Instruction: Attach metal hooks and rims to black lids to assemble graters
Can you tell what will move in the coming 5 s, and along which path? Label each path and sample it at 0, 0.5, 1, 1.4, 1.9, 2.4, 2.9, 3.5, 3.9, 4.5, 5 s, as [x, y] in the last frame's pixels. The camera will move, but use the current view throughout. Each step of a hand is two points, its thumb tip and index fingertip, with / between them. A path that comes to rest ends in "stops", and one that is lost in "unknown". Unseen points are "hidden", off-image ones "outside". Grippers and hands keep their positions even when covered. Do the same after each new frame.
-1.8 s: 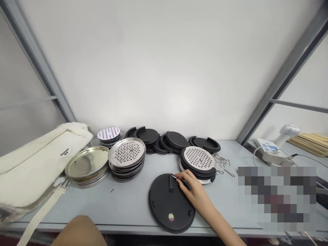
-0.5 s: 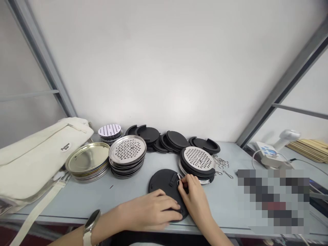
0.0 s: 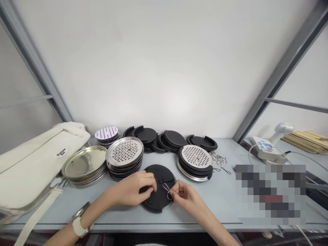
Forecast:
small metal hook with ring: [168, 191] [178, 182] [177, 180] [175, 179] [175, 180] stops
left hand: [150, 191]/[154, 196] [172, 172]/[176, 174] [172, 174]/[176, 176] [173, 174]/[176, 177] [171, 175]/[175, 176] [170, 173]/[175, 175] [174, 174]/[174, 176] [173, 173]/[171, 174] [175, 175]/[170, 175] [173, 174]/[170, 171] [175, 172]/[170, 173]
right hand: [170, 190]/[175, 195] [178, 178]/[181, 184] [178, 182]/[180, 181] [178, 179]/[179, 184] [175, 183]/[180, 191] [175, 183]/[182, 191] [175, 184]/[181, 192] [175, 184]/[178, 192] [175, 186]/[174, 189] [175, 186]/[175, 192] [175, 186]/[181, 194]

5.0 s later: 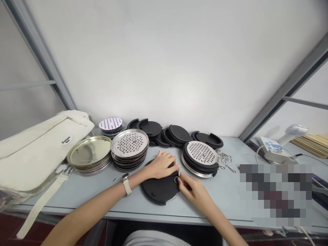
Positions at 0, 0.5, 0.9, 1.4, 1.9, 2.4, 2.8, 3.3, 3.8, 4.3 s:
small metal hook with ring: [178, 176] [178, 175] [178, 176] [178, 176] [179, 175] [183, 171] [184, 170] [182, 172] [179, 174] [179, 174]
left hand: [180, 167]/[174, 167] [180, 166]/[174, 167] [179, 169]/[174, 167] [180, 172]/[174, 168] [179, 170]/[178, 167] [179, 176]/[183, 172] [183, 170]/[182, 169] [182, 171]/[181, 171] [179, 169]/[181, 170] [177, 169]/[181, 172]
right hand: [179, 180]/[185, 188] [180, 179]/[186, 187] [180, 180]/[185, 187] [179, 179]/[183, 186] [181, 179]/[184, 185] [187, 173]/[185, 175] [189, 171]/[188, 173] [183, 175]/[183, 175] [181, 177]/[183, 182] [180, 178]/[184, 184]

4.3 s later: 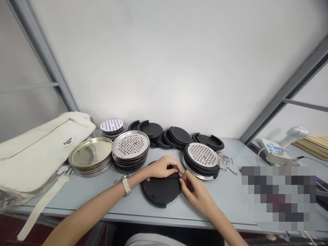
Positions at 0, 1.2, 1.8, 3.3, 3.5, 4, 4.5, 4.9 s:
right hand: [182, 180]/[185, 186] [181, 181]/[184, 188] [184, 181]/[183, 180] [185, 183]/[180, 183] [185, 183]/[180, 183] [185, 182]/[180, 182] [185, 182]/[181, 181] [185, 182]/[182, 185]

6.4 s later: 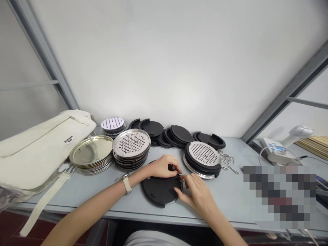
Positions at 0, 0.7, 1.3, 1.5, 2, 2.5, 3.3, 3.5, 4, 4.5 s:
left hand: [175, 172]/[181, 175] [177, 170]/[182, 172] [181, 168]/[185, 173] [181, 170]/[185, 173] [178, 171]/[179, 173] [176, 168]/[177, 175] [175, 167]/[178, 170] [175, 167]/[178, 171] [174, 167]/[178, 171] [178, 169]/[182, 173]
right hand: [177, 186]/[181, 183] [182, 180]/[182, 181] [183, 178]/[185, 171] [184, 178]/[184, 177] [182, 179]/[188, 187] stops

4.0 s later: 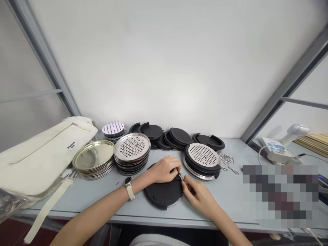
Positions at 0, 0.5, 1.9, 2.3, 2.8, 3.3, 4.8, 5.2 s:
right hand: [182, 183]/[188, 191] [182, 183]/[186, 190] [181, 182]/[186, 186] [184, 179]/[190, 189] [181, 181]/[189, 191] [187, 178]/[184, 179] [182, 187]/[179, 186] [182, 189]/[178, 187]

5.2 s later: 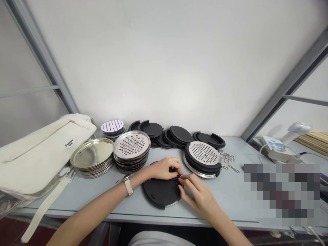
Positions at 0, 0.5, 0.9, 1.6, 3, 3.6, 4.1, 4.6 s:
small metal hook with ring: [179, 180] [179, 183] [178, 179] [178, 179] [179, 176] [180, 172] [182, 172] [186, 169]
left hand: [176, 173]/[181, 177] [177, 175]/[181, 179] [175, 171]/[178, 175] [173, 172]/[179, 176] [176, 170]/[180, 173] [178, 165]/[181, 168] [157, 211]/[174, 175] [177, 210]/[182, 176]
right hand: [183, 187]/[178, 185] [175, 205]/[174, 181] [176, 200]/[178, 176] [175, 199]/[178, 177] [174, 193]/[179, 180] [184, 178]/[183, 180] [186, 176]/[180, 172] [189, 172]/[183, 169]

